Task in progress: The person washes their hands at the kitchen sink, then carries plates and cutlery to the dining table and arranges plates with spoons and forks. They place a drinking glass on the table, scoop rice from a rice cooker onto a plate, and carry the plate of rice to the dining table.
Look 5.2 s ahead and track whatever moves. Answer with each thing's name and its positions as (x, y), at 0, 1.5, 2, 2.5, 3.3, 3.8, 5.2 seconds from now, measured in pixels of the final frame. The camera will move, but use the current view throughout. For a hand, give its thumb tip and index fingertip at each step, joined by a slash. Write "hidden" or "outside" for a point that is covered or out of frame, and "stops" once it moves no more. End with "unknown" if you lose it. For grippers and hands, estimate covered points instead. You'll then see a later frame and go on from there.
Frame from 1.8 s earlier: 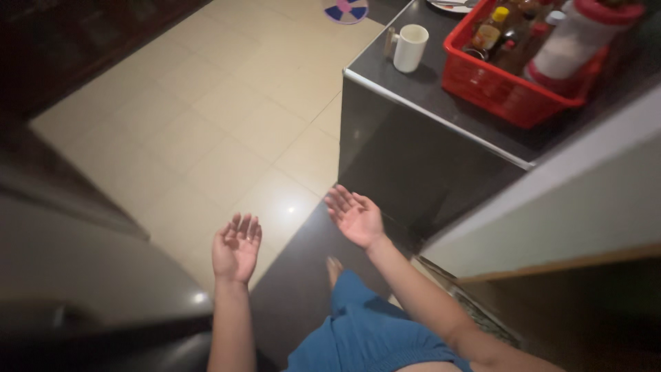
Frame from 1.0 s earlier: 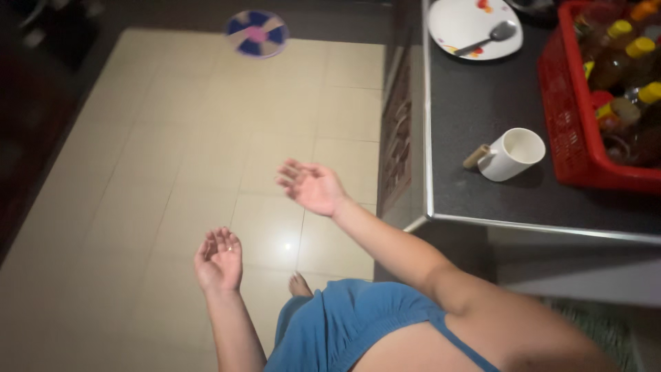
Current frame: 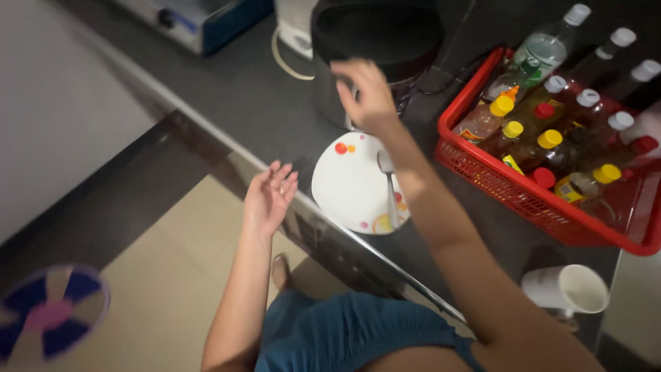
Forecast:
white plate with colored dots: (362, 183) (362, 183) (367, 196) (326, 195) (280, 154) (245, 129) (245, 129)
plain metal tablespoon: (389, 184) (389, 184) (397, 190) (446, 220) hidden hidden (414, 190)
ornate metal serving spoon: hidden (370, 63) (370, 63) (370, 63) (384, 84) (409, 98) (382, 62)
black rice cooker lid: (377, 29) (471, 30) (471, 30) (471, 30) (471, 30) (471, 30) hidden
cooked white rice: hidden (375, 74) (375, 74) (375, 74) (375, 74) (381, 70) (347, 38)
left hand: (268, 171)/(277, 165) (328, 124)/(336, 128) (334, 185)/(334, 183) (286, 179)/(286, 179) (292, 124)/(293, 125) (347, 55)/(352, 32) (308, 5)/(333, 7)
right hand: (342, 88)/(337, 70) (588, 73)/(603, 69) (399, 215)/(404, 215) (451, 241)/(455, 236) (400, 117)/(404, 101) (439, 109)/(443, 113) (406, 89)/(414, 93)

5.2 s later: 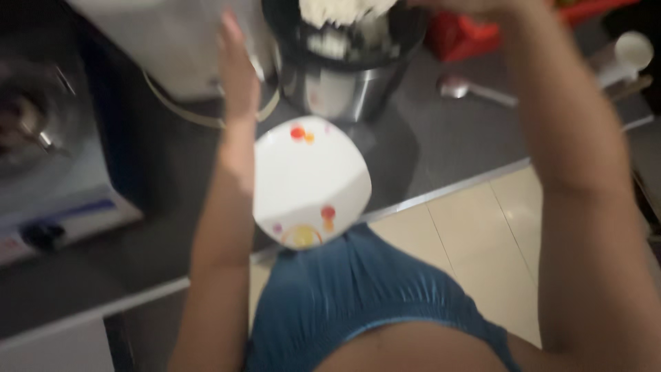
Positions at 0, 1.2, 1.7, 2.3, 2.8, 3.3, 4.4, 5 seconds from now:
ornate metal serving spoon: (393, 4) (353, 127) outside (388, 30) (388, 15) hidden outside (361, 6)
cooked white rice: (341, 10) (310, 180) stops
left hand: (228, 13)/outside (224, 41)/(240, 36) (349, 74)/outside (345, 74)/outside (347, 60)/outside (251, 59)/(248, 45) (278, 77)/(256, 54) (324, 61)/(298, 21)
right hand: (410, 11)/(409, 9) (390, 138)/(382, 136) outside (395, 37)/(387, 39) (394, 15)/(388, 8) unknown

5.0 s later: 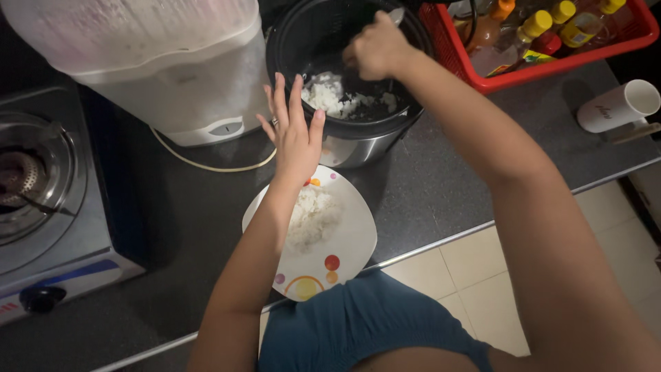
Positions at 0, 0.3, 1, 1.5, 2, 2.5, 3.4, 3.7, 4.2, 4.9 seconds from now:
ornate metal serving spoon: (353, 62) (360, 92) (383, 55) (342, 175) (321, 213) (322, 207) (325, 225) (348, 184) (343, 56) (378, 96)
left hand: (320, 112)/(297, 79) (317, 109)/(292, 75) (271, 75)/(256, 50) (257, 201)/(253, 187) (251, 209)/(246, 190) (250, 209)/(244, 191) (223, 206)/(233, 196) (228, 172)/(234, 163) (315, 128)/(279, 93) (313, 120)/(278, 87)
right hand: (361, 65)/(350, 65) (364, 87)/(359, 87) (399, 54)/(398, 48) (360, 185)/(353, 175) (351, 233)/(337, 215) (358, 226)/(341, 210) (364, 243)/(345, 225) (377, 198)/(371, 193) (357, 50)/(354, 49) (392, 90)/(385, 88)

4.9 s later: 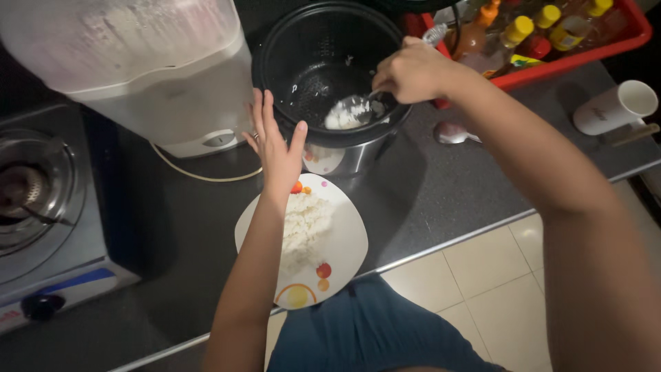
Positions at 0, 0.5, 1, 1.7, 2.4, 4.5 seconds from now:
ornate metal serving spoon: (371, 98) (369, 115) (337, 215) (361, 57) (357, 112) (365, 53)
cooked white rice: (305, 227) (305, 227) (298, 238) (314, 238) stops
left hand: (305, 124)/(268, 92) (270, 136)/(263, 121) (236, 173)/(238, 165) (323, 132)/(323, 110) (330, 147)/(332, 124) (314, 125)/(286, 99)
right hand: (384, 92)/(378, 90) (397, 110)/(393, 108) (360, 218)/(357, 216) (362, 39)/(364, 41) (364, 120)/(360, 116) (378, 50)/(380, 51)

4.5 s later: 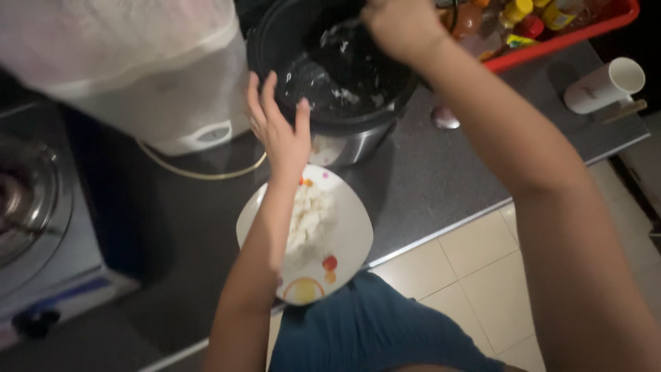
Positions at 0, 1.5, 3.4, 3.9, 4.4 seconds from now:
ornate metal serving spoon: (353, 27) (367, 100) (338, 226) stops
left hand: (303, 105)/(273, 76) (301, 126)/(264, 97) (281, 155)/(268, 137) (277, 106)/(267, 90) (297, 96)/(260, 84)
right hand: (366, 24)/(368, 25) (394, 95)/(384, 93) unknown

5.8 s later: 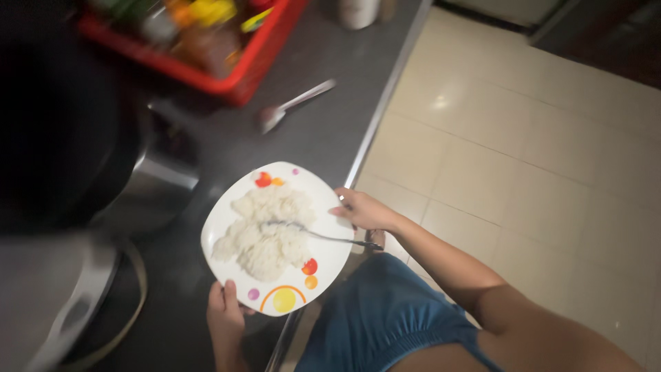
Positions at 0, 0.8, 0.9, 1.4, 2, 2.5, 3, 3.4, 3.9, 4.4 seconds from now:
white plate with colored dots: (277, 238) (526, 62) (522, 42) outside outside outside outside outside outside outside
ornate metal serving spoon: (315, 234) (573, 67) (568, 44) outside outside outside outside outside outside outside
cooked white rice: (266, 232) (508, 59) (506, 39) outside outside outside outside outside outside outside
left hand: (230, 283)/(239, 282) (451, 59)/(449, 65) (454, 37)/(452, 42) outside outside outside outside outside outside outside
right hand: (332, 212)/(331, 201) (564, 96)/(558, 95) (559, 70)/(556, 68) outside outside outside outside outside outside outside

